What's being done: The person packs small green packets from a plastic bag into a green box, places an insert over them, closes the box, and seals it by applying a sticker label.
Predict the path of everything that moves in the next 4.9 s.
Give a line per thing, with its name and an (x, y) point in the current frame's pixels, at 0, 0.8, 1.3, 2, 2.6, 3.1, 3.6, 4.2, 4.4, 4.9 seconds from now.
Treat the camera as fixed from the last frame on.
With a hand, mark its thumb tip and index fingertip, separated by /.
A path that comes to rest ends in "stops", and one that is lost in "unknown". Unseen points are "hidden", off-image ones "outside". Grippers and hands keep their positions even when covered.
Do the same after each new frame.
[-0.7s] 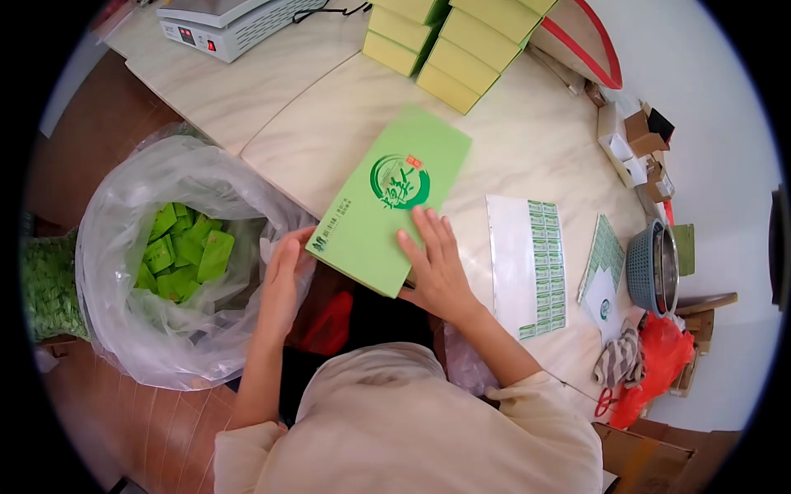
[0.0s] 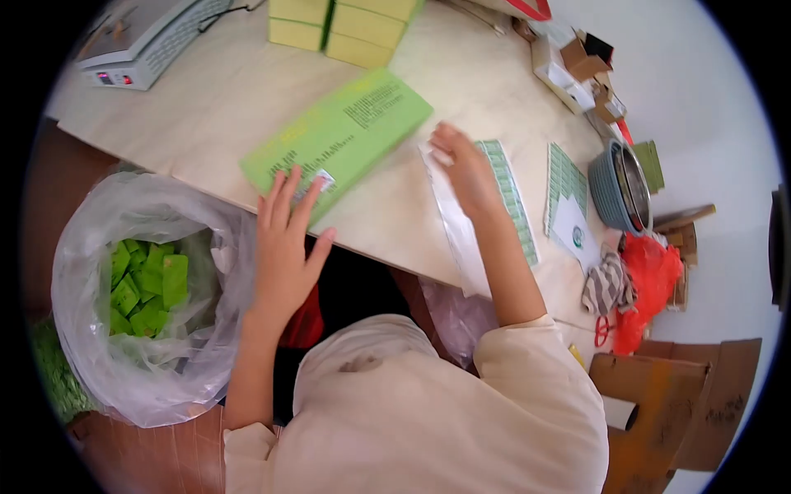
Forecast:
green printed box: (339, 140) (335, 140) (335, 140) (335, 140) (334, 143) (333, 141) (331, 139) (330, 136) (327, 134) (318, 147)
small green and white sticker label: (489, 273) (491, 273) (499, 276) (389, 141) (347, 160) (345, 160) (342, 159) (341, 157) (345, 157) (337, 165)
left hand: (330, 231)/(319, 181) (468, 297)/(484, 261) (474, 300)/(479, 257) (350, 206)/(357, 193) (322, 190)/(314, 185) (322, 194)/(316, 185) (321, 191)/(317, 178) (336, 207)/(329, 168) (353, 224)/(338, 162) (418, 256)/(423, 190)
right hand: (448, 131)/(432, 133) (499, 276)/(509, 264) (510, 279)/(510, 275) (393, 139)/(399, 125) (342, 157)/(347, 144) (340, 159)/(345, 147) (341, 160)/(345, 148) (344, 155)/(345, 142) (408, 94)/(406, 86) (440, 119)/(441, 101)

